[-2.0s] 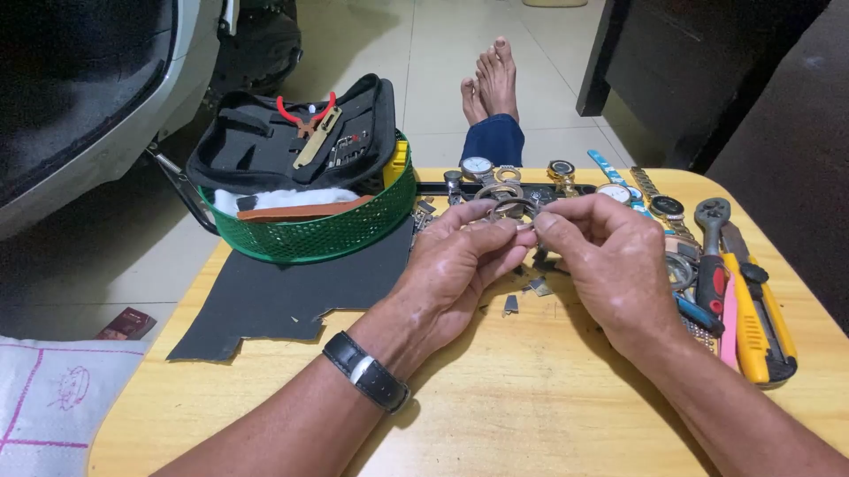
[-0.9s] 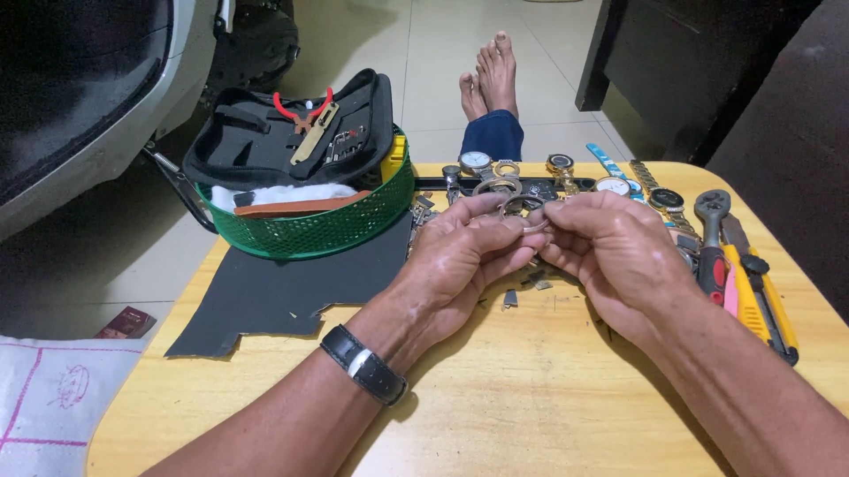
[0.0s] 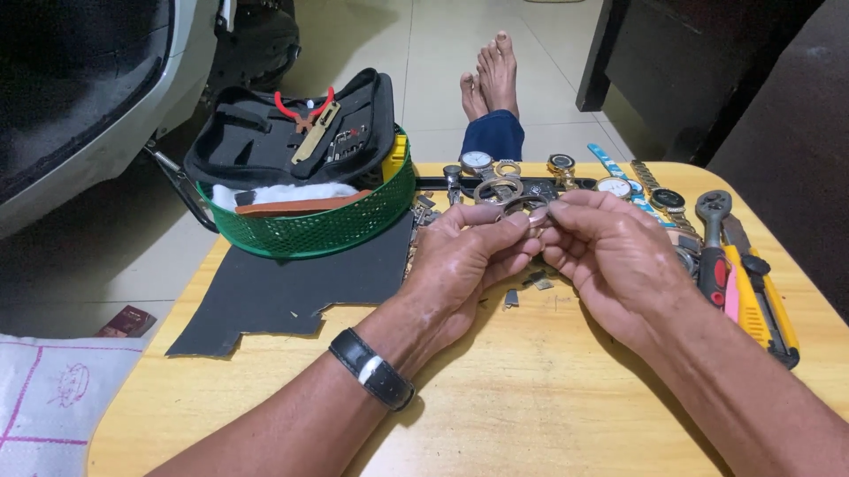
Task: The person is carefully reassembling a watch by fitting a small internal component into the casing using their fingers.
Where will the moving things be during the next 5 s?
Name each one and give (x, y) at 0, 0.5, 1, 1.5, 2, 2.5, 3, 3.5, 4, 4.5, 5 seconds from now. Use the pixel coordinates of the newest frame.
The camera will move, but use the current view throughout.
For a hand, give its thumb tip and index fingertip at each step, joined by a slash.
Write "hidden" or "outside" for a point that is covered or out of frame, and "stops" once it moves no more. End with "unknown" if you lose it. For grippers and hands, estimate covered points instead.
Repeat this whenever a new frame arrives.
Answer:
rose-gold watch case ring: (527, 216) (530, 216) (510, 217) (511, 230) (515, 224) (515, 215) (513, 215) (521, 222) (523, 219) (516, 215) (557, 209)
small dark sandpaper piece: (545, 211) (551, 216) (565, 196) (533, 211) (555, 198) hidden hidden hidden hidden hidden hidden
left hand: (516, 220)/(506, 212) (520, 223)/(507, 215) (493, 218)/(498, 181) (527, 226)/(537, 228) (516, 223)/(530, 195) (501, 201)/(512, 198) (498, 203)/(504, 203) (502, 217)/(512, 219) (505, 216)/(507, 196) (500, 209)/(497, 198) (495, 204)/(499, 227)
right hand: (563, 207)/(556, 194) (565, 205)/(554, 197) (586, 189)/(582, 184) (544, 217)/(543, 213) (568, 202)/(561, 207) (547, 217)/(543, 218) (542, 221)/(536, 223) (552, 217)/(547, 215) (553, 209)/(542, 211) (536, 224)/(527, 227) (591, 184)/(581, 188)

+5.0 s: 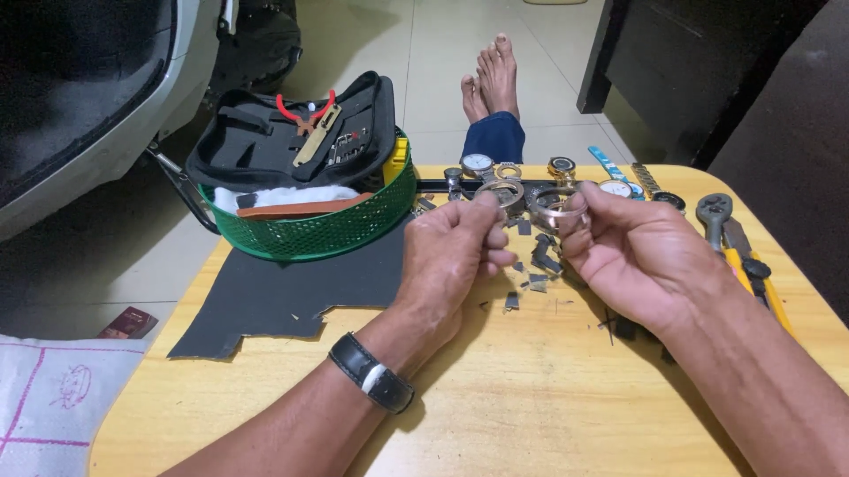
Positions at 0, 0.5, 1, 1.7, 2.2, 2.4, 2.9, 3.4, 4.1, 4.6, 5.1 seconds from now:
rose-gold watch case ring: (557, 209) (541, 222) (518, 218) (518, 226) (526, 224) (523, 223) (534, 221) (518, 223) (515, 225) (524, 219) (526, 220)
left hand: (495, 204)/(500, 227) (517, 217)/(535, 220) (498, 219)/(504, 191) (502, 218)/(506, 190) (511, 226)/(516, 191) (504, 223)/(513, 191) (556, 238)/(527, 198) (542, 250)/(513, 194) (533, 252)/(508, 201) (545, 246)/(514, 193) (545, 249)/(515, 192)
right hand: (592, 184)/(582, 188) (568, 196)/(557, 200) (537, 224)/(538, 221) (532, 227)/(528, 232) (554, 209)/(548, 212) (546, 215)/(540, 217) (569, 200)/(561, 197) (547, 215)/(543, 220) (545, 223)/(545, 225) (562, 210)/(545, 208) (560, 208)/(545, 210)

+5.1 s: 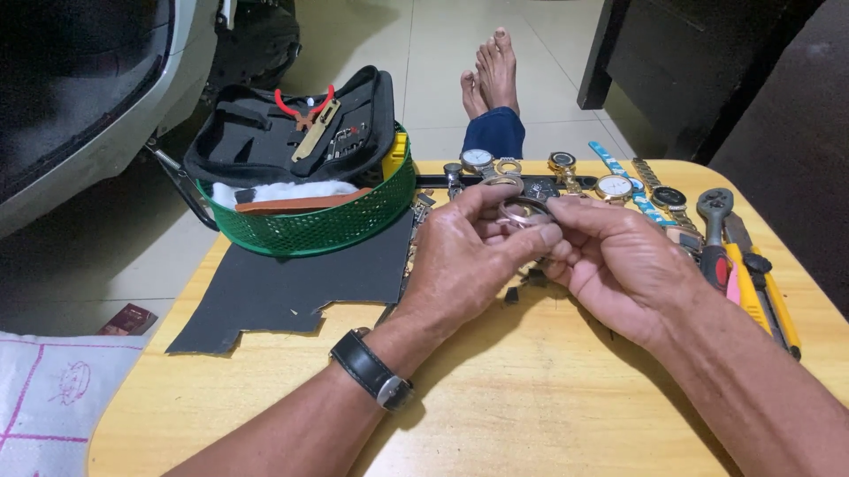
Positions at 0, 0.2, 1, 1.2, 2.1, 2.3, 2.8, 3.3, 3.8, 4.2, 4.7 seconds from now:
rose-gold watch case ring: (525, 213) (519, 212) (519, 210) (529, 216) (539, 216) (536, 213) (544, 228) (520, 217) (530, 222) (523, 220) (524, 218)
left hand: (545, 242)/(515, 185) (540, 236)/(512, 185) (540, 229)/(514, 184) (548, 243)/(523, 192) (556, 247)/(543, 193) (553, 242)/(543, 197) (555, 249)/(551, 198) (547, 243)/(516, 191) stops
right hand: (560, 202)/(545, 203) (556, 209)/(542, 206) (555, 202)/(537, 204) (560, 201)/(541, 205) (569, 202)/(543, 199) (571, 202)/(548, 199) (563, 209)/(547, 206) (551, 212)/(538, 219) (564, 202)/(549, 198) (563, 205)/(544, 195) (561, 205)/(542, 191)

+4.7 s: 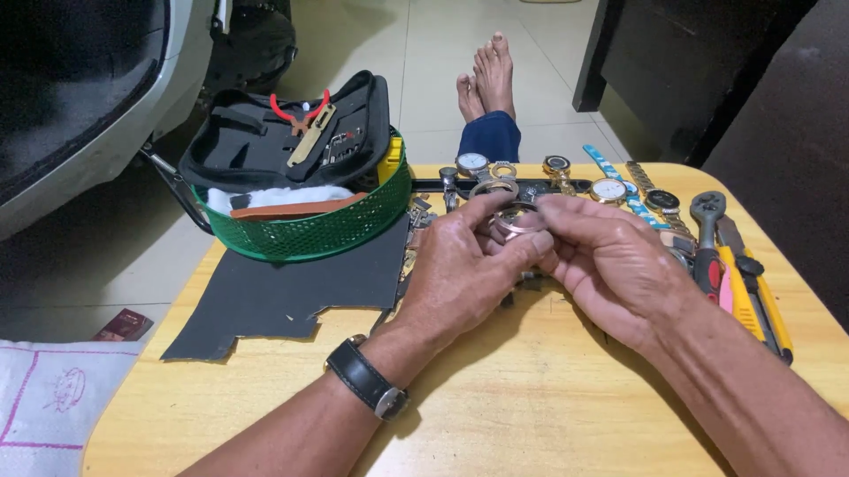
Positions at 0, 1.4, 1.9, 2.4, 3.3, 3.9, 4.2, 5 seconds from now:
rose-gold watch case ring: (520, 223) (523, 214) (534, 223) (523, 221) (533, 239) (533, 224) (533, 224) (539, 231)
left hand: (540, 244)/(512, 193) (542, 243)/(516, 184) (552, 256)/(521, 197) (552, 254)/(509, 197) (552, 267)/(542, 210) (563, 264)/(514, 199) (553, 255)/(527, 187) (563, 267)/(555, 209)
right hand: (556, 211)/(537, 196) (551, 212)/(534, 206) (559, 202)/(545, 206) (552, 214)/(531, 194) (556, 211)/(538, 210) (566, 206)/(540, 195) (560, 206)/(530, 194) (559, 205)/(542, 213)

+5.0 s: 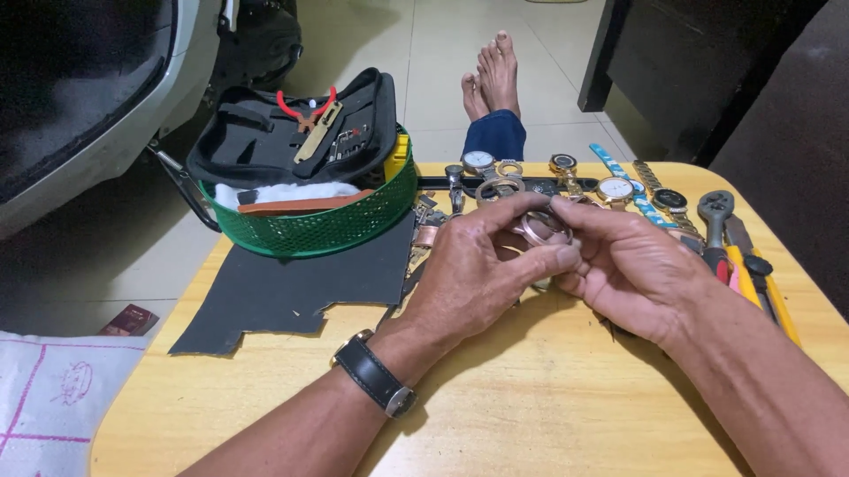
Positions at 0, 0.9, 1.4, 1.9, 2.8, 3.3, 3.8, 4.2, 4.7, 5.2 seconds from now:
rose-gold watch case ring: (544, 228) (524, 218) (534, 221) (536, 218) (505, 208) (513, 218) (497, 210) (502, 235) stops
small dark sandpaper piece: hidden hidden hidden hidden (540, 211) (542, 208) (545, 214) (537, 209) (524, 219) (525, 224)
left hand: (568, 263)/(559, 205) (549, 242)/(524, 190) (555, 245)/(527, 197) (548, 248)/(521, 186) (531, 227)/(496, 180) (523, 246)/(510, 186) (506, 229)/(496, 166) (531, 227)/(531, 225) (515, 219)/(522, 230) (513, 224)/(521, 238)
right hand: (563, 202)/(547, 210) (556, 212)/(529, 197) (565, 198)/(542, 191) (573, 200)/(553, 185) (559, 216)/(546, 197) (551, 223)/(549, 193) (560, 220)/(553, 196) (548, 231)/(551, 199) (535, 228)/(532, 244) (536, 233)/(534, 227)

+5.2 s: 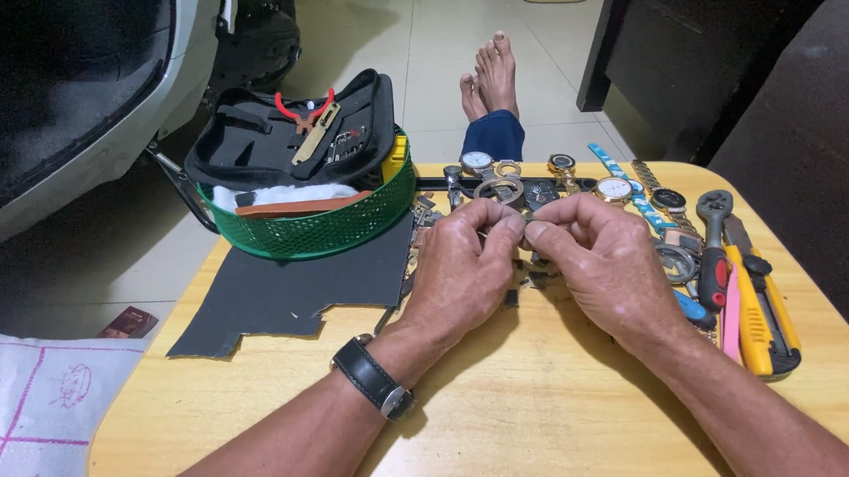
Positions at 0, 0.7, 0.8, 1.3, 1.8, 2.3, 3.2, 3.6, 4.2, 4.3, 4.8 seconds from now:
rose-gold watch case ring: (504, 240) (520, 247) (518, 245) (518, 230) (518, 217) (521, 225) (512, 236) (505, 236) (509, 233) (506, 229) (511, 218)
small dark sandpaper piece: (525, 224) (530, 216) (528, 216) (522, 227) (544, 221) (542, 220) hidden hidden hidden hidden hidden
left hand: (514, 225)/(521, 238) (525, 229)/(528, 241) (521, 229)/(523, 248) (515, 238)/(519, 259) (505, 220)/(519, 199) (500, 218)/(514, 197) (499, 219)/(521, 216) (496, 217)/(519, 220) (498, 220)/(520, 213) (497, 218)/(513, 206) (504, 215)/(503, 188)
right hand: (537, 234)/(535, 227) (543, 220)/(532, 231) (542, 221)/(530, 230) (539, 240)/(533, 235) (554, 226)/(549, 214) (549, 227)/(548, 216) (538, 239)/(537, 228) (529, 251)/(529, 239) (538, 244)/(532, 234) (523, 254)/(524, 245) (547, 230)/(546, 219)

